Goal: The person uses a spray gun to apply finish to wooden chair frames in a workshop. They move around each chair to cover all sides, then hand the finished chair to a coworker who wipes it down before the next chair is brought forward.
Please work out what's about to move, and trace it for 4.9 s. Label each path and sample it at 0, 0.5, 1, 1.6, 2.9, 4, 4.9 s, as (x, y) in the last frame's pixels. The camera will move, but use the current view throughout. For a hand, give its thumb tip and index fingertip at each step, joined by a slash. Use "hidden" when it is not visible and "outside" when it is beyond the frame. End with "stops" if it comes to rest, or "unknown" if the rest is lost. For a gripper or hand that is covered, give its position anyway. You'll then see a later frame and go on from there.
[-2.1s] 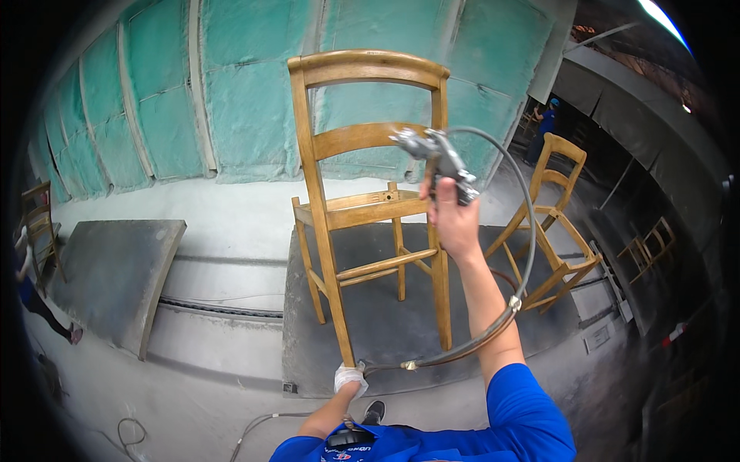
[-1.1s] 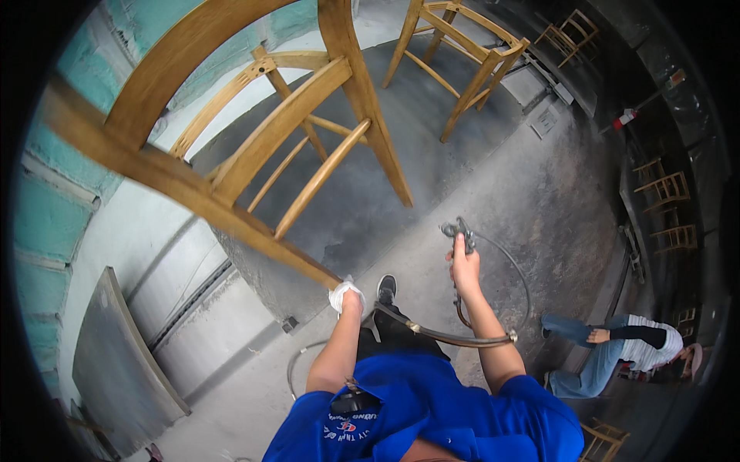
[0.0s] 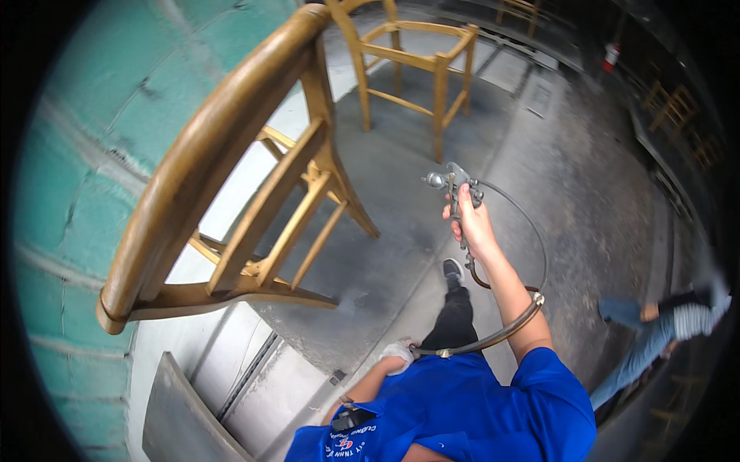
metal spray gun: (456, 181) (304, 74) (324, 143) (345, 146) (404, 185) (313, 212) (349, 316)
grey spray hose: (480, 344) (399, 255) (411, 271) (471, 266) (486, 295) (479, 331) (449, 318)
left hand: (418, 355)/(419, 344) (373, 316)/(383, 326) (417, 311)/(428, 321) (416, 296)/(424, 312) (415, 302)/(419, 318) (385, 390)/(395, 400) (358, 410)/(370, 423)
right hand: (466, 184)/(448, 199) (310, 71)/(304, 94) (322, 142)/(330, 158) (346, 147)/(356, 156) (400, 180)/(410, 197) (329, 216)/(327, 244) (354, 325)/(358, 310)

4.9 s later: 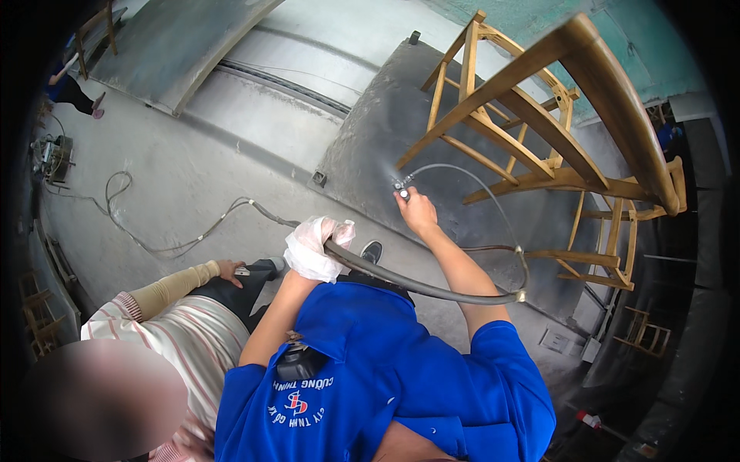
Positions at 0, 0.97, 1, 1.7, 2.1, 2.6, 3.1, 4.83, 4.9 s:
metal spray gun: (404, 188) hidden hidden (666, 232) (486, 204) (534, 212) (534, 180) (501, 266) (502, 268)
grey spray hose: (422, 289) (446, 411) (446, 411) (417, 382) (399, 328) (402, 326) (409, 309) (389, 297) (389, 296)
left hand: (348, 226)/(330, 241) (413, 287)/(388, 285) (412, 290)/(387, 287) (382, 247)/(360, 249) (325, 232)/(320, 230) (355, 234)/(326, 233) (352, 224)/(331, 226) (346, 144)/(353, 130) (381, 99)/(382, 89)

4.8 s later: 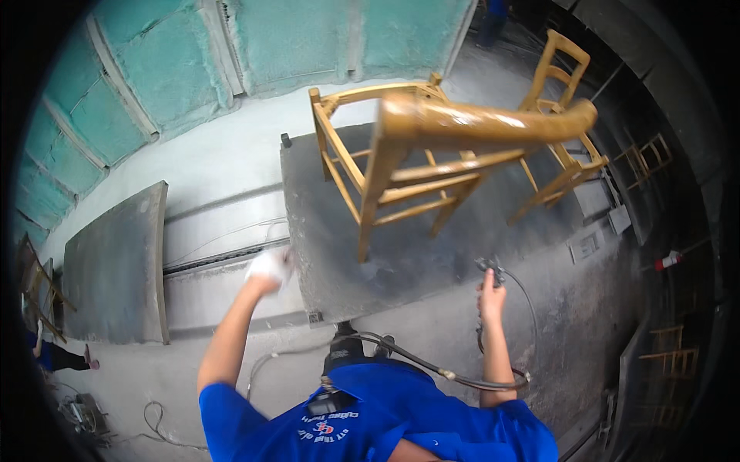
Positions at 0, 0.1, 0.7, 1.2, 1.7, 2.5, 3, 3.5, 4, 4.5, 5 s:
metal spray gun: (491, 270) (494, 270) (516, 286) (530, 234) (570, 167) (453, 227) (403, 256) (414, 264) (505, 196) (527, 258) (523, 249)
wooden chair frame: (405, 156) (405, 156) (418, 167) (396, 134) (443, 125) (429, 145) (429, 145) (429, 145) (429, 145) (407, 130) (408, 130)
grey spray hose: (428, 366) (427, 365) (410, 358) (448, 347) (496, 340) (426, 364) (403, 381) (409, 391) (441, 352) (408, 350) (409, 345)
left hand: (301, 294)/(297, 275) (295, 235)/(289, 223) (322, 134)/(323, 108) (295, 214)/(267, 200) (397, 255)/(389, 249) (351, 329)/(354, 343) (324, 326)/(333, 341) (336, 345)/(340, 361) (356, 321)/(355, 308) (312, 123)/(322, 97) (298, 155)/(302, 110)
right hand: (488, 271)/(480, 285) (493, 270)/(485, 286) (512, 276)/(500, 290) (540, 239)/(516, 242) (573, 173)/(549, 175) (451, 231)/(450, 238) (403, 258)/(391, 274) (412, 270)/(408, 278) (500, 201)/(496, 210) (530, 260)/(515, 270) (526, 252)/(509, 262)

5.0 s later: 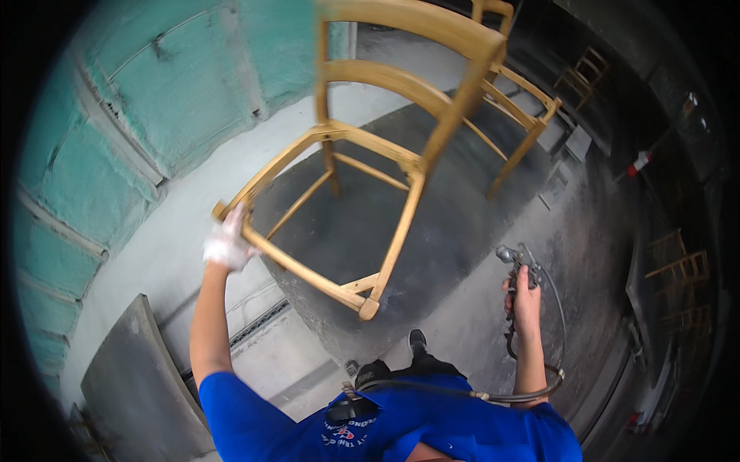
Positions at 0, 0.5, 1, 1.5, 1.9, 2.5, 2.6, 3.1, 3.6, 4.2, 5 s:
metal spray gun: (520, 262) (526, 265) (482, 248) (434, 265) (524, 224) (467, 297) (452, 296) (362, 331) (383, 338) (437, 263) (476, 217)
grey spray hose: (451, 392) (480, 384) (454, 369) (463, 364) (477, 384) (462, 401) (460, 404) (427, 426) outside (441, 430) (515, 339)
left hand: (259, 253)/(239, 205) (347, 282)/(296, 263) (395, 377)/(394, 382) (382, 378)/(388, 382) (387, 368)/(386, 377) (375, 384)/(378, 396) (372, 392)/(376, 402) (331, 432)/(345, 432) (318, 415)/(327, 414) (344, 408)/(353, 408) (413, 357)/(413, 355)
right hand: (525, 266)/(510, 278) (540, 269)/(515, 275) (482, 247)/(474, 263) (433, 270)/(434, 272) (515, 237)/(511, 245) (476, 302)/(456, 316) (459, 301)/(442, 316) (365, 341)/(371, 333) (395, 354)/(394, 339) (435, 276)/(448, 268) (474, 227)/(483, 220)

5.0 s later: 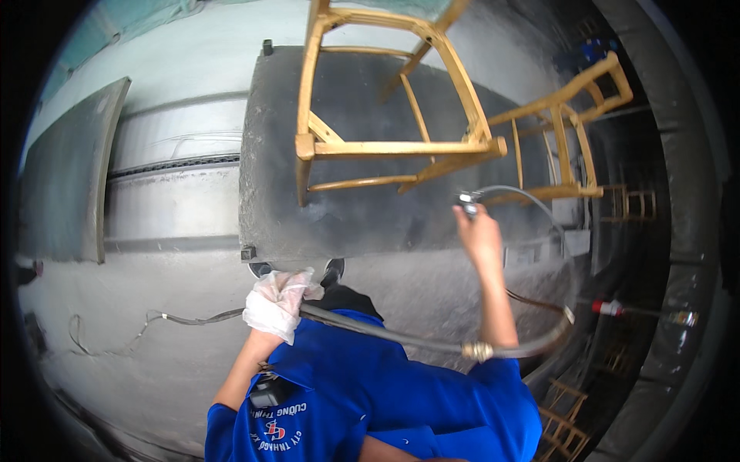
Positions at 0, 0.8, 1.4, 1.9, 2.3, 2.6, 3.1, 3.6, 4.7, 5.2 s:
metal spray gun: (466, 202) (426, 113) (379, 44) (384, 92) (347, 95) (338, 111) outside hidden outside outside
grey spray hose: (422, 342) (393, 228) (414, 229) (467, 230) (443, 231) (427, 225) (446, 258) (438, 242) (425, 190) (411, 220)
left hand: (306, 280)/(308, 279) (284, 239)/(292, 253) (303, 245)/(311, 248) (371, 273)/(370, 264) (352, 295)/(352, 295) (347, 294)/(354, 297) (309, 258)/(317, 259) (264, 239)/(281, 240) (276, 237)/(291, 199) (274, 235)/(283, 222)
right hand: (458, 208)/(469, 210) (418, 122)/(437, 116) (370, 52)/(385, 61) (385, 102)/(395, 101) (347, 105)/(357, 92) (340, 121)/(348, 108) (397, 15)/(411, 1) unknown

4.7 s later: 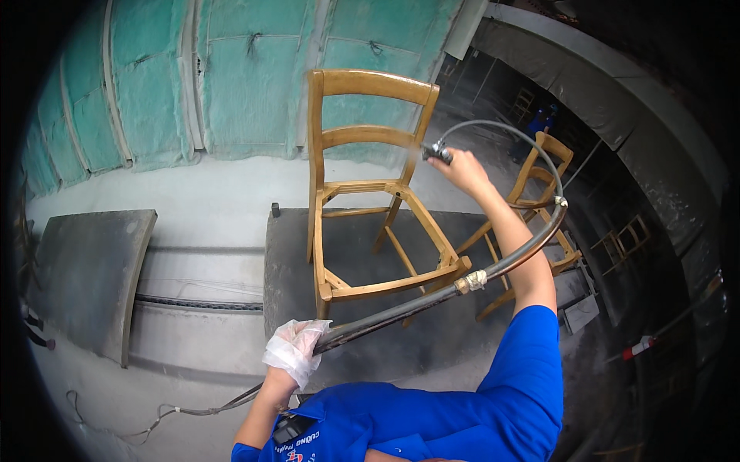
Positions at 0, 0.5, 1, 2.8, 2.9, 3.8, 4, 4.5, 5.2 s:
metal spray gun: (436, 152) (434, 128) (335, 141) (267, 269) (268, 270) (267, 137) (261, 201) (149, 301) (98, 313)
grey spray hose: (410, 307) (405, 328) (381, 332) (200, 403) (198, 397) (179, 342) (172, 342) (114, 378) (83, 377)
left hand: (315, 353)/(325, 325) (314, 349)/(320, 341) (299, 378)/(299, 356) (156, 385)/(158, 394) (154, 380)/(157, 389) (134, 319)/(138, 322) (133, 328)/(136, 323) (97, 378)/(107, 383) (85, 423)/(95, 429)
right hand: (431, 162)/(441, 161) (424, 130)/(430, 145) (328, 152)/(342, 145) (272, 278)/(279, 273) (272, 279)/(279, 275) (278, 147)/(282, 140) (261, 211)/(271, 206) (147, 289)/(150, 305) (93, 306)/(98, 319)

